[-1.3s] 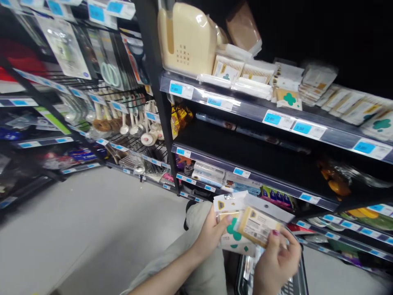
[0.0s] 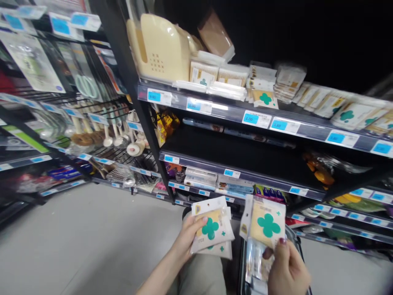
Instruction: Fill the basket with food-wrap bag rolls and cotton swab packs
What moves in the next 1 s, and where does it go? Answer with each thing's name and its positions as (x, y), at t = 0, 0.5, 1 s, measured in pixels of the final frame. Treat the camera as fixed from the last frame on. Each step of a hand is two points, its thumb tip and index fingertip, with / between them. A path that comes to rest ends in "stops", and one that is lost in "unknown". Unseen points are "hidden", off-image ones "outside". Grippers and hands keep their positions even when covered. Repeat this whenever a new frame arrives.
stack of cotton swab packs: (212, 228) (209, 214) (214, 230)
cotton swab pack with green clover: (264, 221) (224, 224) (228, 231)
left hand: (212, 218)/(211, 212) (209, 213)/(209, 203) (212, 216)/(214, 211)
right hand: (272, 238)/(263, 252) (242, 249)/(235, 239) (227, 276)/(217, 259)

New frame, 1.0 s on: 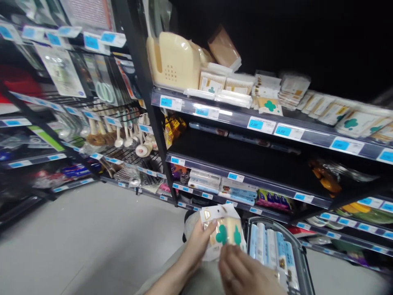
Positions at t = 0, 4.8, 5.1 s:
right hand: (231, 275)/(221, 259) (265, 87)/(262, 91) (265, 83)/(264, 84)

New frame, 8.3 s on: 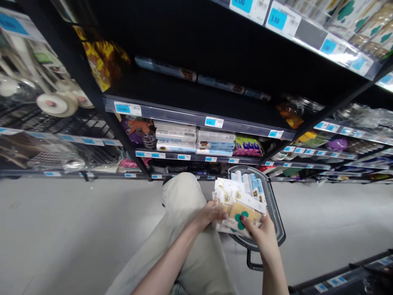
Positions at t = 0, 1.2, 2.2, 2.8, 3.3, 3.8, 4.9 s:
stack of cotton swab packs: (230, 203) (227, 194) (230, 208) (234, 205) (233, 206) (232, 199) (226, 194)
cotton swab pack with green clover: (244, 215) (231, 210) (269, 216) (260, 209) (253, 203) (257, 204) (257, 204)
cotton swab pack with green clover: hidden hidden (234, 214) (241, 207) (240, 208) stops
left hand: (228, 216)/(232, 205) (225, 207)/(227, 196) (225, 208)/(228, 201) (228, 207)/(230, 203) (228, 206)/(230, 200) (229, 208)/(231, 201) (223, 202)/(223, 200)
right hand: (243, 214)/(248, 201) (225, 217)/(229, 205) (273, 217)/(278, 224) unknown

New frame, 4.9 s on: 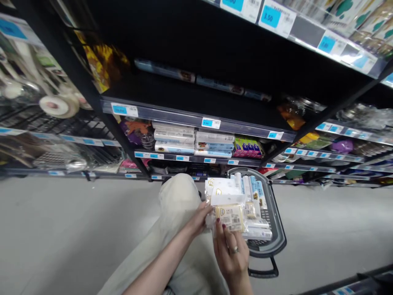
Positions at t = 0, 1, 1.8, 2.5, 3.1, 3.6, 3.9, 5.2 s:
stack of cotton swab packs: (221, 197) (222, 201) (223, 207) (224, 207) (225, 202) (223, 199) (222, 197) (225, 209)
cotton swab pack with green clover: (229, 215) (234, 218) (253, 210) (255, 210) (259, 208) stops
cotton swab pack with green clover: hidden hidden (223, 215) (224, 215) (228, 215) (226, 210) (225, 214) (272, 205)
right hand: (219, 231)/(214, 221) (244, 222)/(247, 229) (252, 211)/(252, 212) unknown

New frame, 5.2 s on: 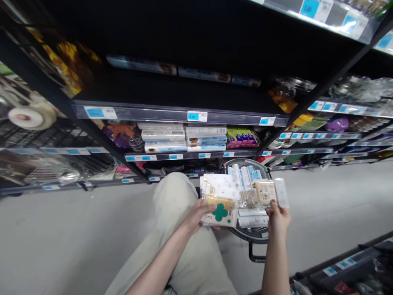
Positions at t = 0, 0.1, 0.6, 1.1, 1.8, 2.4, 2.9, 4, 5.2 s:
stack of cotton swab packs: (219, 203) (219, 204) (220, 202) (220, 203) (219, 200) (216, 190) (221, 193) (218, 200) (217, 198)
cotton swab pack with green clover: (270, 193) (259, 196) (249, 199) hidden hidden (247, 200) hidden hidden hidden
cotton swab pack with green clover: (219, 211) (219, 211) (220, 210) (220, 210) (233, 205) (219, 205) (223, 215) (248, 200) (252, 200)
right hand: (273, 198)/(272, 202) (264, 197)/(262, 203) (248, 205)/(249, 207) unknown

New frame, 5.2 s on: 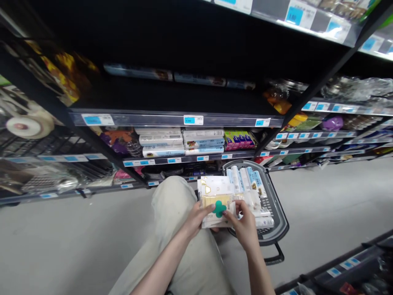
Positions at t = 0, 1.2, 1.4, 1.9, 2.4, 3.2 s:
cotton swab pack with green clover: (220, 207) (219, 218) (220, 221) (248, 197) (243, 200) (245, 201)
right hand: (226, 210)/(231, 206) (223, 214)/(219, 200) (222, 212)/(224, 208) (253, 197)/(256, 199) (242, 201)/(245, 201) (254, 194)/(253, 197)

